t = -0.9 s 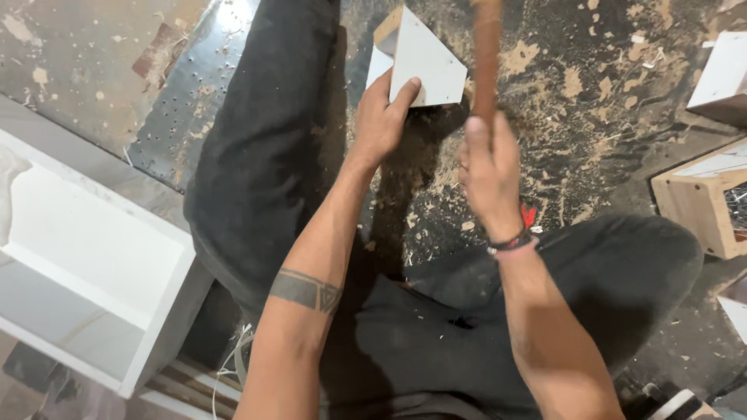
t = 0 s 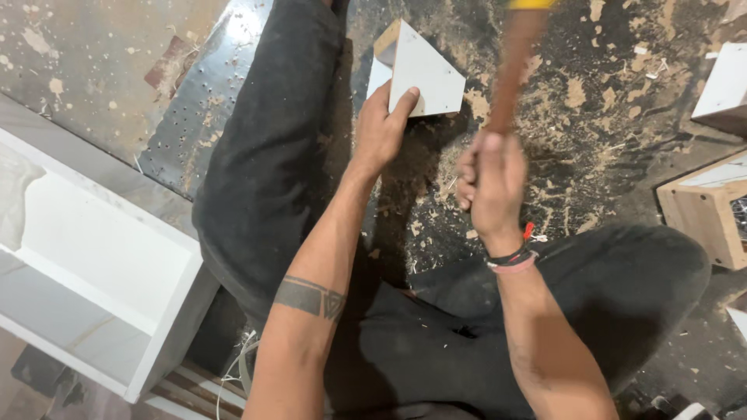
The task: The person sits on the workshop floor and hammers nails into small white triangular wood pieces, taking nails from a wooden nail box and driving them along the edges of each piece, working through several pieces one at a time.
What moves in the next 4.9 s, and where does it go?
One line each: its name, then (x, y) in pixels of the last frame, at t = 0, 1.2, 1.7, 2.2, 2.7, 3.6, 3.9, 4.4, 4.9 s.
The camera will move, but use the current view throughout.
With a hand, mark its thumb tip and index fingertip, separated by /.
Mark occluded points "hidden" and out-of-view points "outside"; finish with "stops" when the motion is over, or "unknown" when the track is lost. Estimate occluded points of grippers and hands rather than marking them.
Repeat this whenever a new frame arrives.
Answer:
white triangular wood piece: (419, 75) (409, 74) (404, 85) stops
wooden-handled hammer with yellow collar: (514, 68) (498, 144) (507, 96) (525, 102) (436, 104) (556, 101) (436, 89) (473, 73) (493, 113)
left hand: (411, 93)/(406, 84) (404, 35)/(385, 19) (373, 25)/(372, 19) (376, 28)/(371, 17) (383, 24)/(381, 26) (376, 30)/(382, 18) (381, 31)/(384, 24) (381, 28)/(384, 25) (398, 47)/(379, 23)
right hand: (494, 142)/(476, 158) (489, 181)/(479, 197) (479, 175)/(472, 174) (476, 163)/(460, 163) (430, 148)/(440, 152) (504, 179)/(487, 176) (440, 141)/(443, 158) (463, 149)/(457, 153) (482, 159)/(476, 171)

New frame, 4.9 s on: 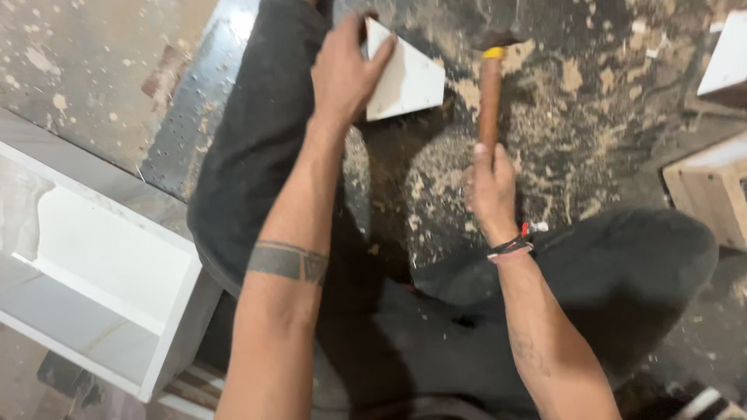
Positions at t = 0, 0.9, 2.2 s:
white triangular wood piece: (399, 75) (410, 89) (433, 81)
wooden-handled hammer with yellow collar: (490, 100) (521, 127) (471, 179)
left hand: (388, 40)/(368, 17) (397, 124)/(391, 91) (409, 131)/(407, 109)
right hand: (482, 149)/(476, 161) (501, 161)/(491, 174) (467, 219)/(465, 226)

